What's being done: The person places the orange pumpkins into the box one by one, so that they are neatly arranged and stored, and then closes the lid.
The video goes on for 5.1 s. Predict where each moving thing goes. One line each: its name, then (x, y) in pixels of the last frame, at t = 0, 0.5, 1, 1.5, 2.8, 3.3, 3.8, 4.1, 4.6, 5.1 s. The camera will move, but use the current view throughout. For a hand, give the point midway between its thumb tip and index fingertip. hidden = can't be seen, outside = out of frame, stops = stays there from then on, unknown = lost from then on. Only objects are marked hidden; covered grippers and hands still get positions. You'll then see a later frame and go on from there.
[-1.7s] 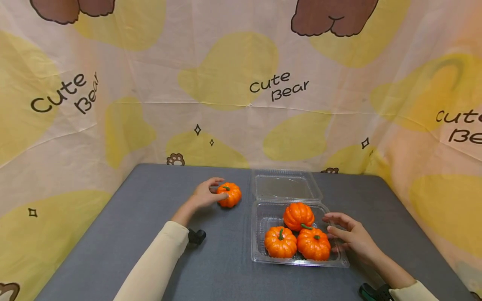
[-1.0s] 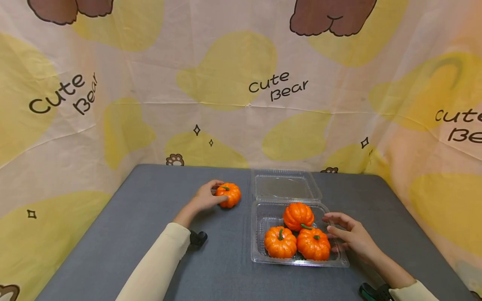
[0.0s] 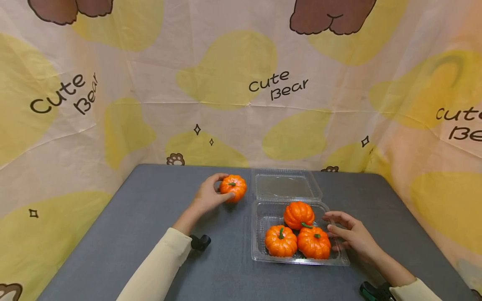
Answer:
small orange pumpkin: (233, 188) (249, 191) (265, 201) (270, 207) (274, 214) stops
left hand: (229, 185) (245, 190) (262, 200) (268, 207) (272, 217) (272, 218) (270, 205) (260, 189) (253, 182) (253, 185)

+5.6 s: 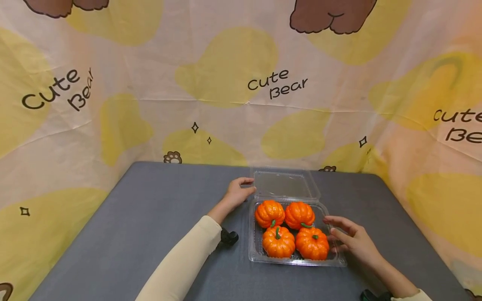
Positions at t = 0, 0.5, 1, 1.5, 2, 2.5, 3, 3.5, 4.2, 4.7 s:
clear plastic hinged box lid: (284, 184) (286, 174) (290, 168) (292, 169) (292, 172) (295, 178) (299, 190) (297, 213) (295, 226) (294, 228)
left hand: (252, 184) (252, 180) (253, 175) (255, 179) (252, 184) (250, 191) (247, 204) (245, 215) (249, 234) (251, 240)
right hand: (325, 225) (328, 229) (326, 229) (326, 229) (325, 229) (325, 228) (328, 231) (334, 232) (341, 244) (340, 255)

